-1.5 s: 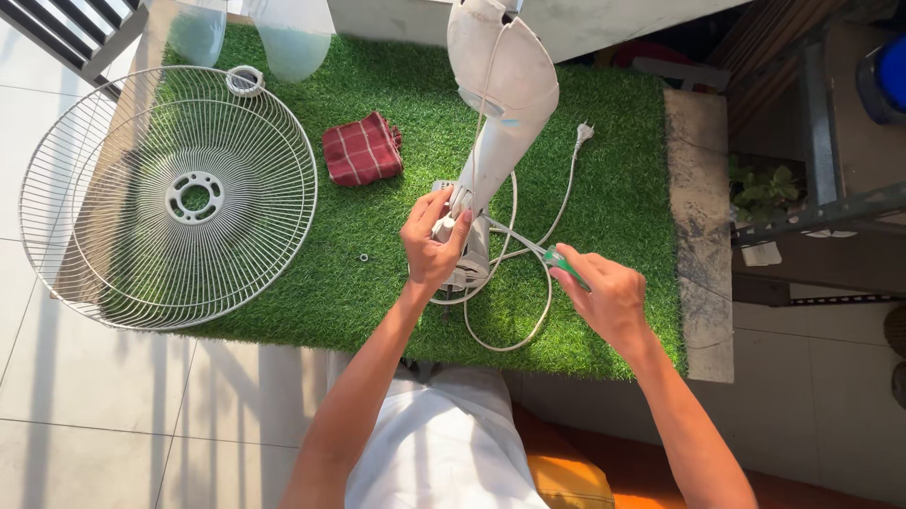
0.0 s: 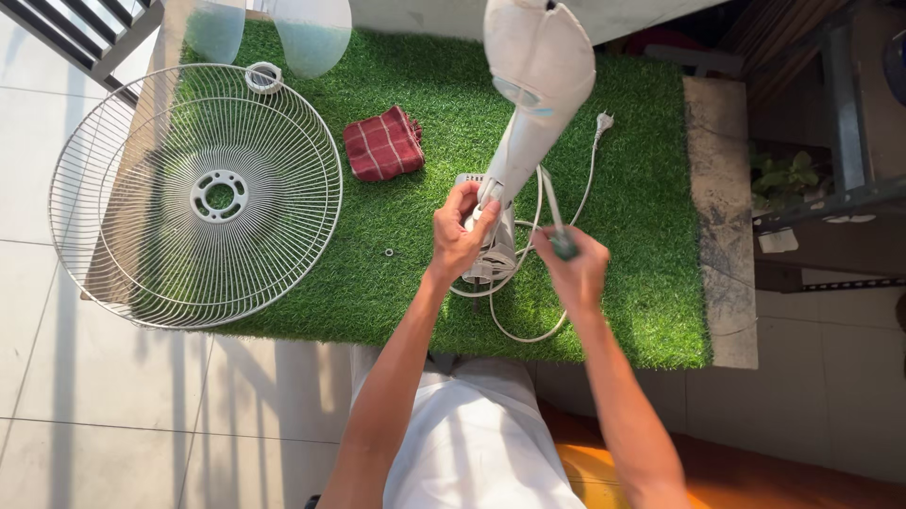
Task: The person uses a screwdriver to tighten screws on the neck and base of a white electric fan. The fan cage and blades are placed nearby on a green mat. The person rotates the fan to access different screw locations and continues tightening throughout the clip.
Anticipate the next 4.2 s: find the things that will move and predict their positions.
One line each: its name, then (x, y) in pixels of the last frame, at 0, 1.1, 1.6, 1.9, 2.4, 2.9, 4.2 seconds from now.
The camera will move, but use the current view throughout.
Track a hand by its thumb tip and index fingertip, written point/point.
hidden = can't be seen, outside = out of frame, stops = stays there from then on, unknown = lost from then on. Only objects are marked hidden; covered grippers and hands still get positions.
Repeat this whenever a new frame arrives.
white electric fan body: (515, 153) (478, 140) (477, 144) (480, 143) (473, 137) (499, 140) (537, 150)
green-handled screwdriver: (559, 235) (532, 250) (535, 243) (547, 234) (546, 224) (566, 225) (593, 240)
left hand: (495, 205)/(487, 191) (458, 196)/(455, 187) (460, 197)/(455, 191) (461, 197)/(457, 191) (456, 196)/(452, 192) (480, 202)/(471, 193) (517, 203)/(502, 189)
right hand: (536, 237)/(544, 234) (532, 262)/(536, 238) (537, 257)/(539, 230) (556, 250)/(545, 227) (570, 250)/(565, 201) (585, 253)/(581, 228) (603, 253)/(599, 228)

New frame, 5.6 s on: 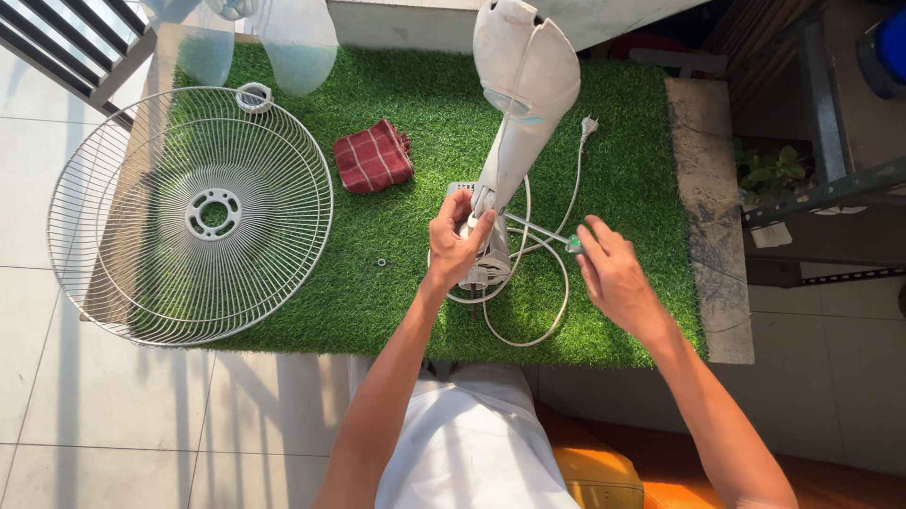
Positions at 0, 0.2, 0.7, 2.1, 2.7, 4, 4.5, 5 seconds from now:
left hand: (493, 214)/(482, 202) (489, 212)/(478, 200) (490, 212)/(481, 203) (479, 208)/(471, 194) (476, 207)/(475, 197) (486, 209)/(483, 195) (493, 210)/(489, 191) (506, 227)/(489, 200)
right hand: (578, 256)/(577, 228) (581, 262)/(581, 242) (582, 260)/(583, 225) (570, 252)/(568, 232) (575, 243)/(571, 209) (573, 262)/(567, 237) (586, 255)/(572, 249) (595, 271)/(587, 250)

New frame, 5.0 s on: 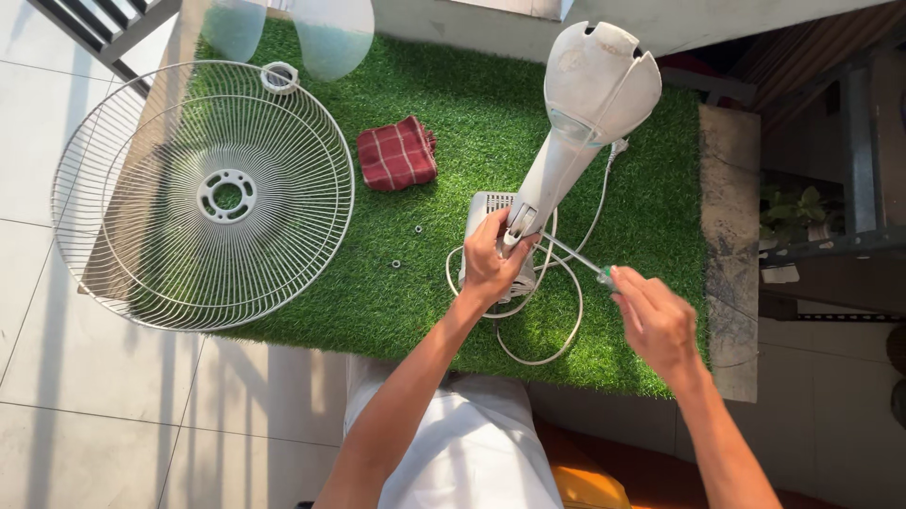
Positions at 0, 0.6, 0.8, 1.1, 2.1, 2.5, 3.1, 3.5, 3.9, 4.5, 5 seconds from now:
white electric fan body: (555, 173) (534, 175) (528, 176) (524, 170) (521, 156) (516, 159) (528, 166) (541, 173) (550, 203) (525, 214) (554, 173)
green-handled screwdriver: (603, 274) (590, 279) (591, 270) (578, 278) (579, 250) (584, 270) (602, 243) (598, 269) (610, 263) (610, 279) (609, 268)
left hand: (533, 239)/(518, 208) (522, 234)/(501, 203) (520, 232)/(493, 199) (512, 230)/(490, 192) (534, 163)/(523, 167) (534, 163)/(521, 153) (551, 173)/(537, 167) (558, 186)/(551, 176) (555, 214)/(553, 190) (541, 228)/(543, 202) (570, 179)/(570, 152)
right hand: (618, 293)/(614, 271) (610, 306)/(615, 278) (610, 293)/(617, 273) (597, 296)/(592, 277) (606, 273)/(604, 246) (609, 287)/(606, 278) (631, 271)/(629, 244) (610, 288)/(616, 261) (635, 272)/(623, 284) (624, 294)/(625, 277) (626, 295)/(633, 270)

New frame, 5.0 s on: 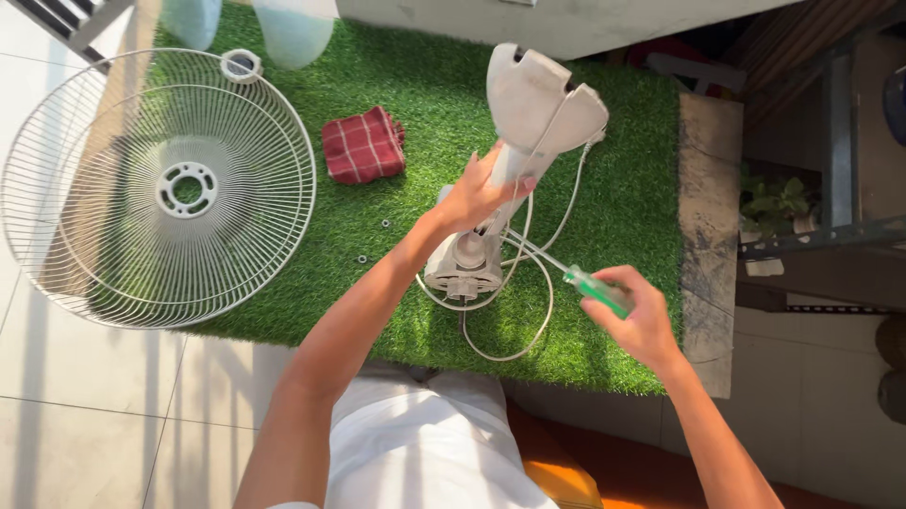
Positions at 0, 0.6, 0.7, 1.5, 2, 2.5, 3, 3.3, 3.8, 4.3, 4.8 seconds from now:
white electric fan body: (515, 175) (506, 180) (511, 177) (544, 170) (541, 166) (540, 169) (568, 199) (569, 206) (579, 226) (572, 222) (502, 167)
green-handled screwdriver: (571, 274) (565, 274) (566, 276) (585, 275) (591, 268) (597, 280) (602, 292) (600, 295) (602, 304) (600, 304) (565, 273)
left hand: (530, 183)/(533, 153) (525, 185)/(524, 169) (528, 180)/(523, 169) (506, 246)/(502, 193) (528, 255)/(507, 207) (530, 260)/(517, 231) (534, 284)/(532, 263) (535, 293)/(533, 271) (537, 311)/(541, 293) (535, 309)/(534, 291) (492, 257)/(478, 235)
right hand: (586, 303)/(595, 276) (573, 290)/(585, 266) (568, 291)/(582, 273) (582, 286)/(585, 266) (589, 277)/(591, 254) (588, 285)/(592, 266) (598, 297)/(604, 276) (596, 300)/(597, 279) (598, 311)/(601, 287) (593, 308)/(599, 290) (561, 282)/(572, 261)

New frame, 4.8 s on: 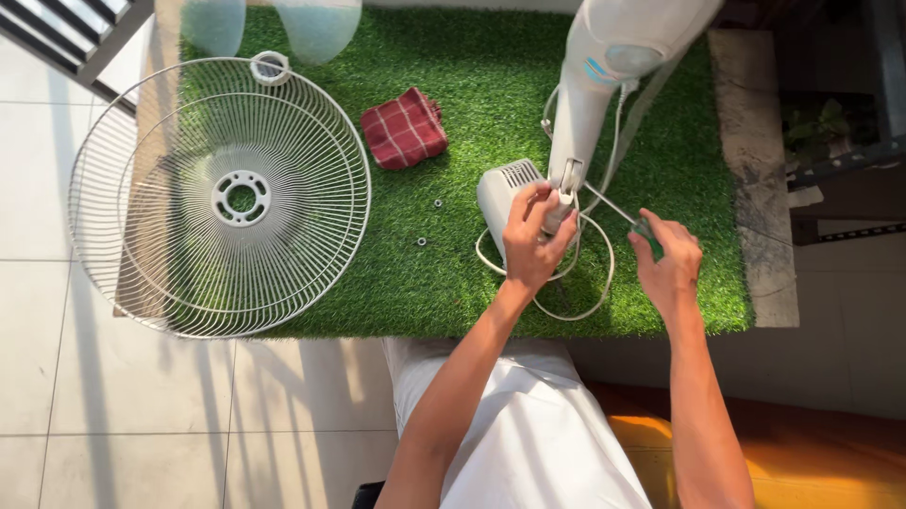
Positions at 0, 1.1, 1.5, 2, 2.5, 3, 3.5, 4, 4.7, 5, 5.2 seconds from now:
white electric fan body: (578, 124) (574, 118) (574, 120) (601, 142) (595, 147) (598, 145) (575, 141) (562, 138) (485, 163) (461, 141) (474, 143)
green-handled screwdriver: (637, 225) (603, 187) (613, 186) (643, 213) (644, 206) (645, 211) (622, 213) (586, 211) (578, 236) (560, 259) (554, 262)
small metal nut: (437, 204) hidden hidden hidden (486, 197) (588, 197) (574, 194) hidden hidden hidden hidden
left hand: (574, 217)/(558, 197) (462, 197)/(460, 180) (438, 219)/(441, 209) (432, 216)/(434, 199) (490, 204)/(483, 195) (587, 206)/(584, 189) (572, 207)/(571, 195) (573, 214)/(546, 188) (467, 230)/(460, 212) (436, 203)/(439, 191) (445, 202)/(447, 189)
right hand: (632, 235)/(643, 212) (552, 204)/(578, 164) (564, 205)/(583, 166) (593, 226)/(605, 187) (600, 229)/(600, 186) (599, 228)/(600, 187) (578, 233)/(590, 183) (552, 233)/(579, 172) (583, 247)/(569, 217) (565, 282)/(562, 246) (560, 283)/(555, 246)

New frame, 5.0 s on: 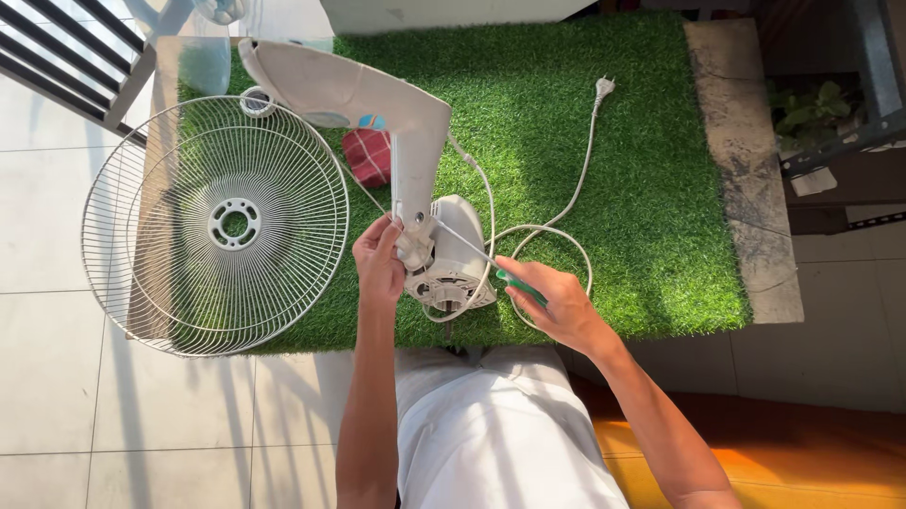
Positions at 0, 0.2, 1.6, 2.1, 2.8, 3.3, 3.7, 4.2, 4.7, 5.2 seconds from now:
white electric fan body: (416, 164) (428, 165) (501, 163) (490, 166) (453, 172) (461, 166) (496, 169) (515, 164) stops
green-handled screwdriver: (500, 270) (494, 273) (572, 254) (566, 261) (515, 284) (509, 274) (553, 271) (577, 260) (574, 269) (578, 257)
left hand: (396, 223)/(401, 212) (403, 222)/(407, 210) (475, 221)/(470, 206) (467, 223)/(464, 210) (424, 225)/(428, 213) (431, 220)/(437, 206) (464, 220)/(463, 207) (491, 223)/(481, 206) (492, 218)/(483, 205) (496, 216)/(486, 202)
right hand: (508, 293)/(500, 257) (502, 294)/(493, 257) (576, 273)/(578, 245) (585, 292)/(571, 254) (539, 279)/(528, 289) (529, 298)/(525, 267) (583, 269)/(569, 285) (597, 287)/(594, 256) (601, 270)/(581, 288) (595, 280)/(592, 253)

